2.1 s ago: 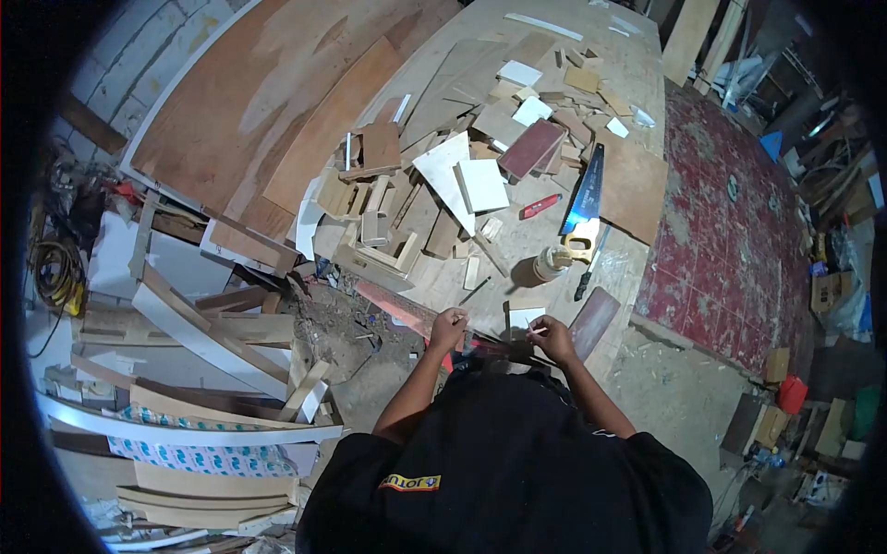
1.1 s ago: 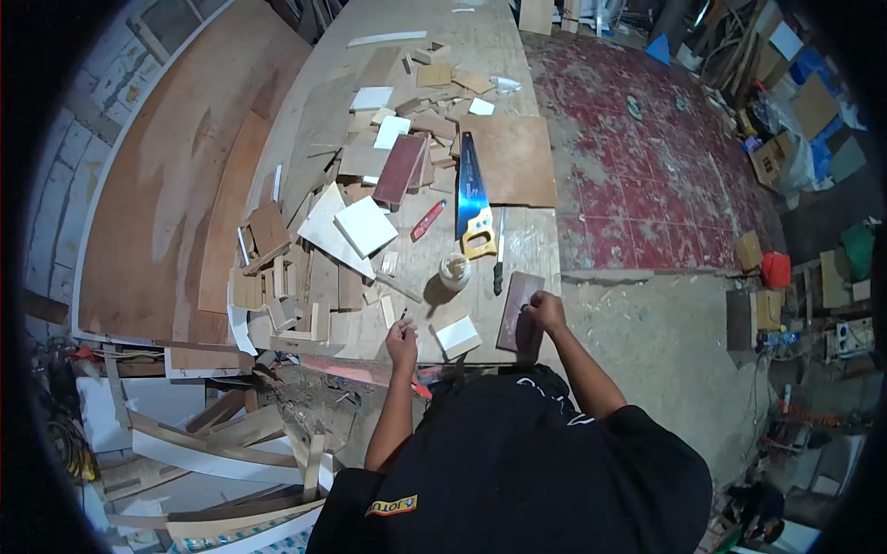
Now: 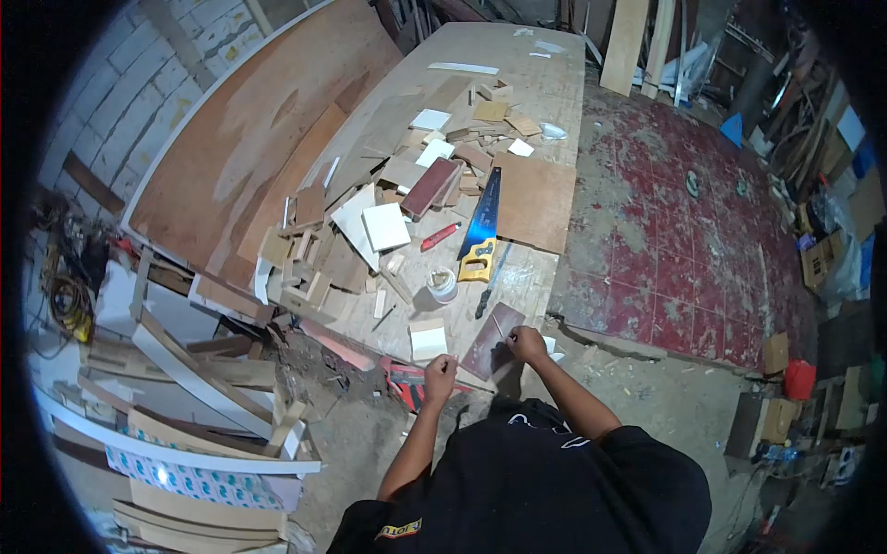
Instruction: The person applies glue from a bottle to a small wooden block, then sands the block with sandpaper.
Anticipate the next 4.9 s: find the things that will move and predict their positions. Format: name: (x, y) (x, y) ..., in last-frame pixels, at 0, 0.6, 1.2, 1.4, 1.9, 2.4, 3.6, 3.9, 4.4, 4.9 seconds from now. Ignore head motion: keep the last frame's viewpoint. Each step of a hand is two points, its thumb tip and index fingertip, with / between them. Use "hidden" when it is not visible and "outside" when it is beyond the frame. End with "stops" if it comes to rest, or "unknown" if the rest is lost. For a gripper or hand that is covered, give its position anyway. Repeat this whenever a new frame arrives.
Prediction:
square brown plywood board: (534, 201) (534, 201) (534, 201) (534, 201) (533, 186) (582, 109) (499, 229) (474, 214) (420, 195) (347, 189)
hand saw with yellow handle: (482, 229) (482, 229) (482, 229) (482, 229) (481, 215) (473, 219) (478, 177) (479, 167) (479, 167) (472, 229)
left hand: (455, 358)/(454, 362) (469, 415)/(470, 413) (508, 317)/(507, 315) (505, 271)/(497, 261) (497, 255)/(461, 239) (490, 257)/(464, 246) (509, 265)/(504, 265) (492, 247)/(487, 247) (446, 225)/(445, 225) (390, 217)/(377, 217)
right hand: (506, 344)/(511, 338) (531, 390)/(534, 388) (563, 270)/(568, 260) (565, 235)/(575, 226) (561, 191)/(562, 192) (608, 136)/(607, 133) (546, 253)/(543, 248) (555, 211)/(551, 212) (517, 200)/(516, 201) (484, 247)/(489, 244)

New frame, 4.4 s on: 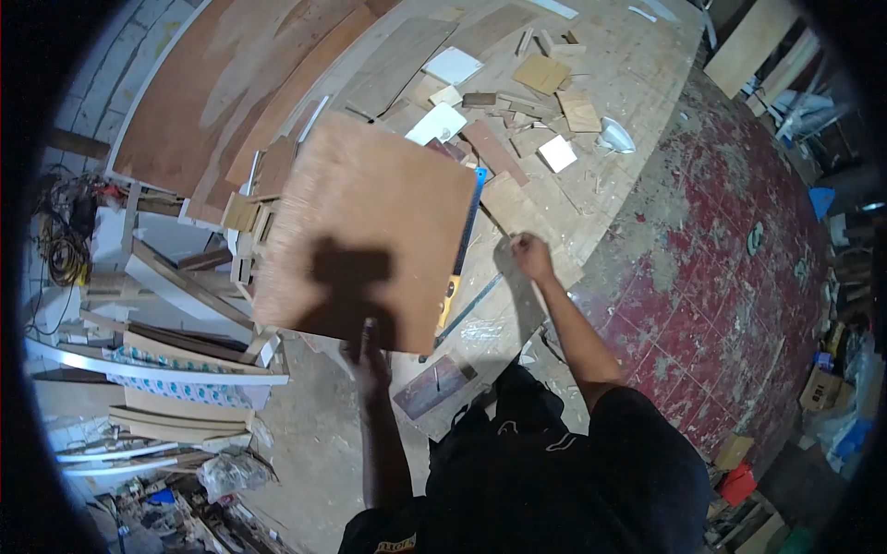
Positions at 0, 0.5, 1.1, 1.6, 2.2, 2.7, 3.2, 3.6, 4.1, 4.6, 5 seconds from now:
square brown plywood board: (367, 233) (251, 260) (234, 349) (252, 378) (268, 386) (287, 396) (308, 417) (304, 422) (311, 407) (285, 404) (301, 401)
worn maroon sanding block: (434, 386) (434, 386) (434, 386) (434, 386) (436, 384) (502, 265) (514, 219) stops
white glue jar: (384, 327) (384, 327) (384, 327) (384, 327) (384, 327) (384, 327) (384, 327) (377, 312) (374, 275) stops
small white-faced wooden block: (368, 362) (368, 362) (368, 362) (368, 362) (368, 362) (368, 362) (368, 362) (368, 362) (368, 362) (362, 377) (359, 385)
thin white stick: (437, 379) (437, 379) (437, 379) (437, 379) (451, 382) (486, 313) (523, 233) stops
left hand: (369, 323)/(372, 315) (275, 357)/(264, 348) (262, 417)/(258, 403) (270, 431)/(272, 420) (263, 439)/(267, 425) (291, 447)/(294, 435) (312, 464)/(318, 456) (314, 469)/(317, 460) (317, 456)/(321, 448) (286, 445)/(291, 441) (291, 441)/(295, 433)
right hand: (514, 243)/(513, 242) (452, 287)/(463, 281) (457, 270)/(462, 267) (447, 394)/(420, 368) (457, 409)/(451, 381) (501, 302)/(527, 272) (475, 261)/(492, 234) (379, 327)/(383, 294) (381, 353)/(390, 329) (354, 364)/(351, 350) (389, 396)/(377, 354)

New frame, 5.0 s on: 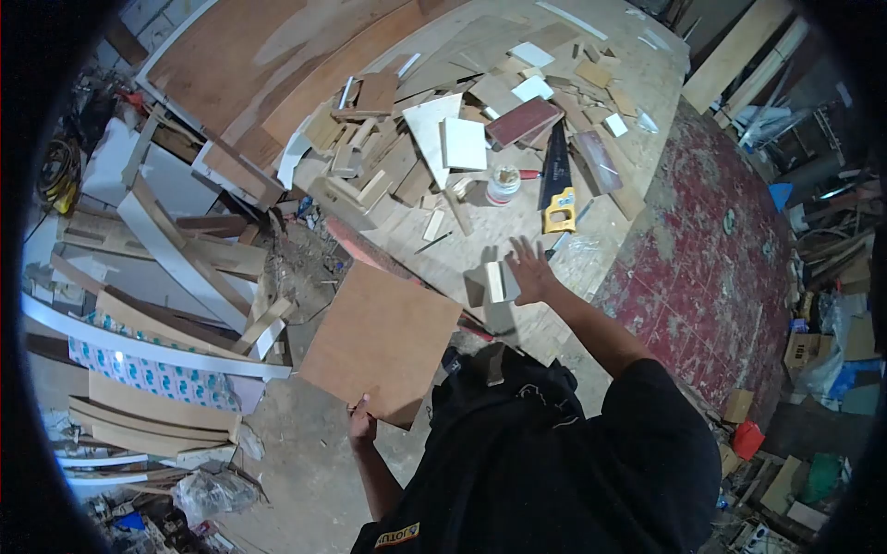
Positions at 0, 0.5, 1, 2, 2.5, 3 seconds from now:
square brown plywood board: (380, 342) (461, 312) (463, 314) (472, 310) (442, 338) (479, 306)
small white-faced wooden block: (500, 281) (564, 162) (586, 140) stops
left hand: (366, 396)/(368, 387) (430, 360)/(432, 350) (440, 368)/(438, 360) (444, 362)/(444, 354) (423, 393)/(423, 387) (446, 346)/(443, 336)
right hand: (519, 302)/(510, 254) (561, 188)/(577, 155) (566, 235)/(564, 213) (552, 217)/(551, 208) (534, 182)/(532, 175) (561, 198)/(567, 196)

